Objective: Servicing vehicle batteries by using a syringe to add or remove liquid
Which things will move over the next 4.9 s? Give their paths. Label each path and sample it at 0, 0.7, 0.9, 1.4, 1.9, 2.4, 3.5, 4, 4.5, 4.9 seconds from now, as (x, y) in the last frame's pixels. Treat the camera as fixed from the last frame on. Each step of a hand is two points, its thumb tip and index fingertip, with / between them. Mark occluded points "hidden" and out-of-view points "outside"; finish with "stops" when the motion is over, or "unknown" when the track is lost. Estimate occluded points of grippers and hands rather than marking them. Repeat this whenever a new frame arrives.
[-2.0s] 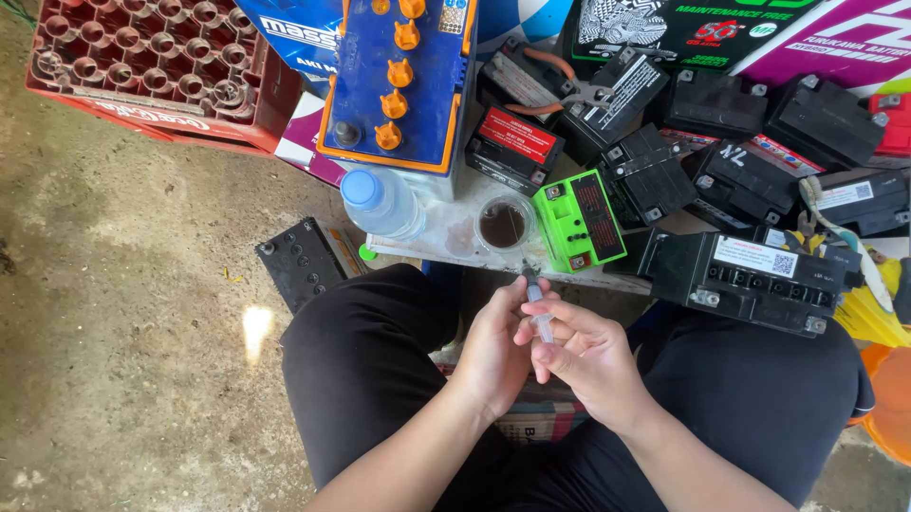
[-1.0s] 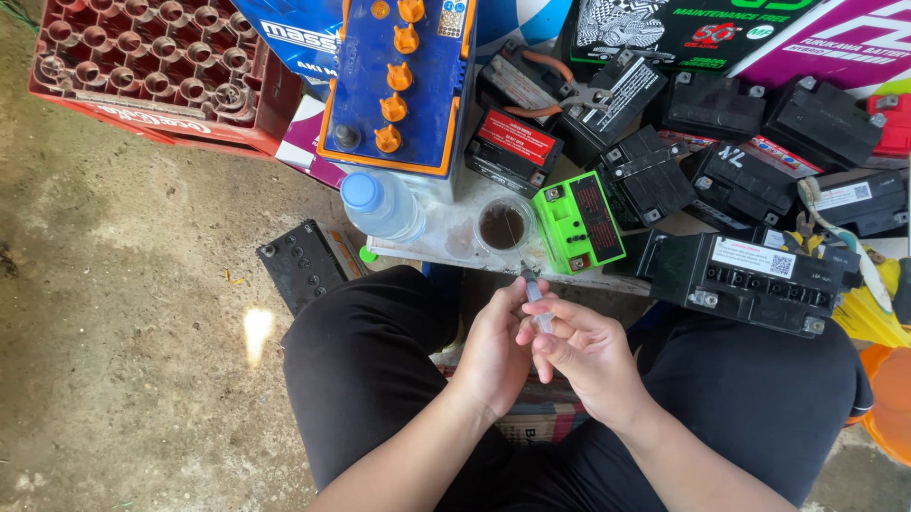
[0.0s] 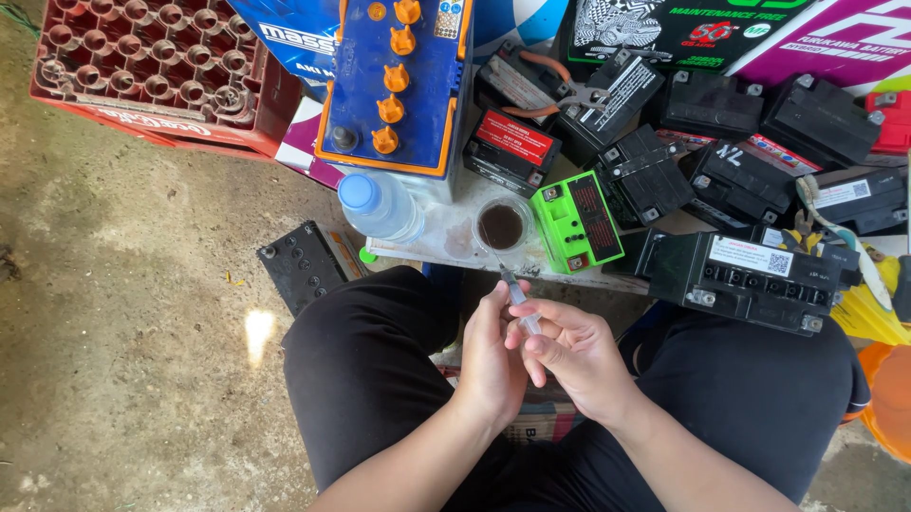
clear plastic syringe with needle: (521, 302) (525, 299) (525, 297) (527, 289) (615, 339) (899, 232) (786, 230) (770, 246) (776, 246) (782, 231)
left hand: (494, 287)/(533, 288) (501, 285)/(541, 287) (502, 285)/(541, 288) (514, 281)/(540, 278) (579, 330)/(621, 342) (733, 192)/(743, 200) (734, 173)/(752, 156) (738, 252)/(782, 221) (749, 261)/(783, 243) (748, 253)/(796, 219)
right hand: (531, 344)/(513, 309) (529, 336)/(517, 311) (528, 334)/(517, 312) (534, 318)/(519, 295) (591, 369)/(611, 341) outside (807, 219)/(780, 198) (759, 251)/(762, 226) (760, 254)/(763, 229) (768, 233)/(770, 212)

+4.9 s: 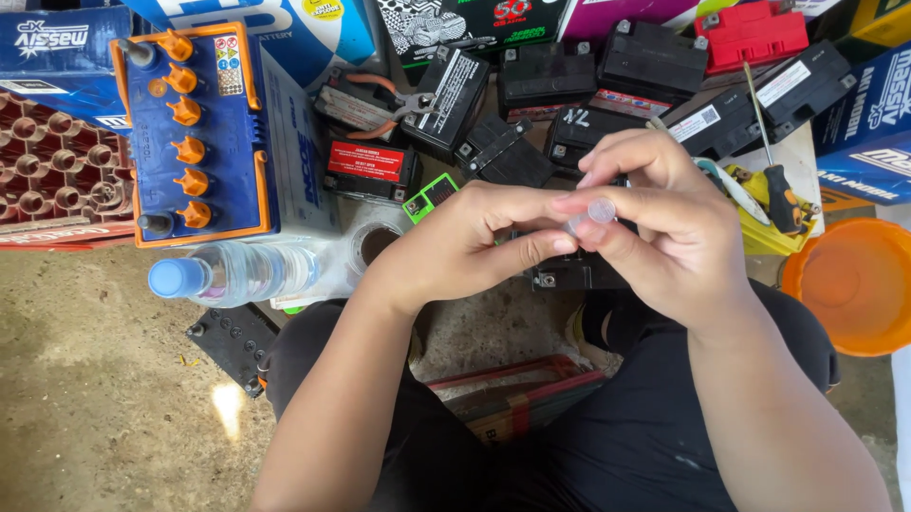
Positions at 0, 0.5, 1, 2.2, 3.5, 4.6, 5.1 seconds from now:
clear plastic syringe with needle: (582, 222) (583, 215) (583, 214) (591, 214) (600, 219) (600, 219) (593, 223)
left hand: (562, 250)/(591, 206) (570, 245)/(595, 208) (574, 247)/(598, 220) (571, 247)/(601, 215) (578, 252)/(607, 220) (578, 255)/(607, 223) (571, 253)/(598, 225)
right hand: (571, 227)/(563, 207) (578, 207)/(587, 192) (581, 195)/(586, 176) (599, 167)/(607, 150) (615, 172)/(635, 158) (615, 170)/(633, 160) (602, 181)/(621, 168)

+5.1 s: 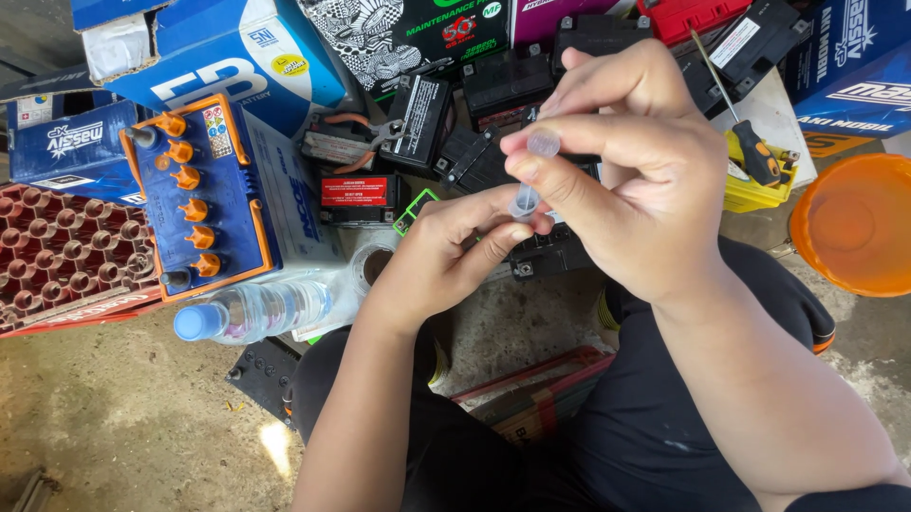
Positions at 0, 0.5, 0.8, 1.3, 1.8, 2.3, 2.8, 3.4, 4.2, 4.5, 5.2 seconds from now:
clear plastic syringe with needle: (525, 201) (517, 214) (516, 219) (516, 221) (521, 217) (522, 237) (345, 266) (323, 260) (345, 257) stops
left hand: (523, 233)/(540, 203) (518, 243)/(531, 218) (518, 246)/(526, 230) (517, 250)/(526, 229) (523, 249)/(537, 219) (505, 259)/(524, 211) (361, 292)/(363, 256) (342, 275)/(335, 239) (357, 274)/(355, 241) (359, 273)/(358, 242) (377, 280)/(365, 249)
right hand: (512, 160)/(522, 145) (508, 188)/(510, 173) (501, 195)/(507, 181) (508, 201)/(514, 184) (507, 193)/(518, 172) (524, 247)/(536, 204) (340, 273)/(315, 232) (350, 259)/(296, 251) (371, 260)/(319, 247) (369, 262)/(317, 250) (343, 269)/(336, 245)

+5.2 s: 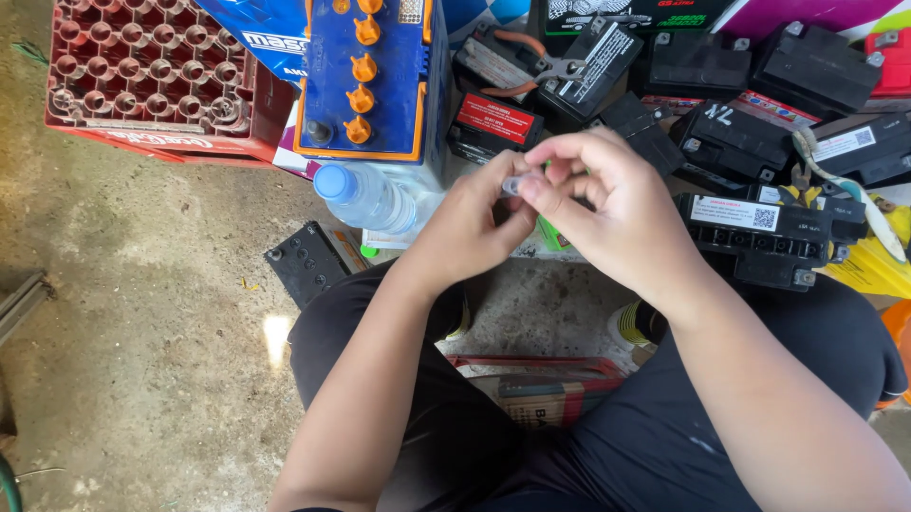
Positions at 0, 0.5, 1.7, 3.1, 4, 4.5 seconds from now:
clear plastic syringe with needle: (514, 186) (523, 295) (503, 287) (496, 285) stops
left hand: (530, 218)/(537, 182) (517, 306)/(555, 204) (489, 254)/(505, 246) (483, 246)/(504, 249) (489, 243)/(502, 248) (491, 242)/(503, 248)
right hand: (528, 191)/(527, 164) (540, 319)/(522, 291) (491, 333)/(481, 295) (487, 328)/(477, 300) stops

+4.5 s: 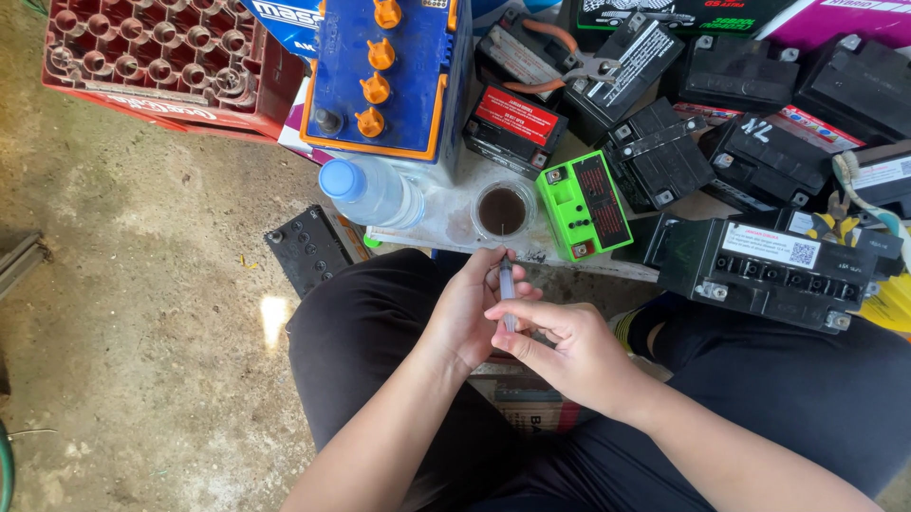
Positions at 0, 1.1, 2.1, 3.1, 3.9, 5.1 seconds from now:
clear plastic syringe with needle: (508, 293) (518, 289) (591, 367) (608, 377) stops
left hand: (503, 248)/(514, 254) (510, 244)/(524, 250) (571, 322)/(577, 304) (594, 358)/(592, 339) (604, 353)/(598, 333) (562, 301)/(579, 292)
right hand: (496, 341)/(489, 314) (513, 339)/(503, 319) (590, 425)/(573, 403) (605, 431)/(585, 401) (607, 419)/(589, 391) (610, 421)/(589, 387)

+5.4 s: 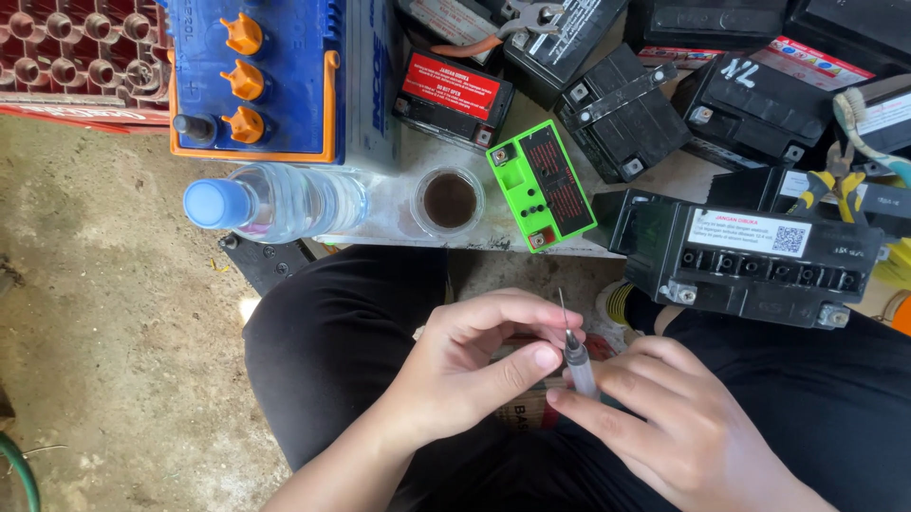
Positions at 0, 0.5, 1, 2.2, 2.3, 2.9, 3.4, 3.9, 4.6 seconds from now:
clear plastic syringe with needle: (581, 370) (571, 372) (585, 349) (649, 315) (649, 317) (563, 354) (583, 347) (577, 349) (560, 361)
left hand: (551, 358)/(563, 325) (551, 322)/(573, 327) (536, 282)/(551, 245) outside unknown
right hand: (581, 429)/(556, 399) (572, 443)/(555, 418) (579, 435)/(566, 406) (618, 409)/(620, 376) (621, 408)/(619, 376) (573, 428)/(590, 381) (592, 404)/(634, 382) (586, 417)/(632, 409) (576, 443)/(615, 432)

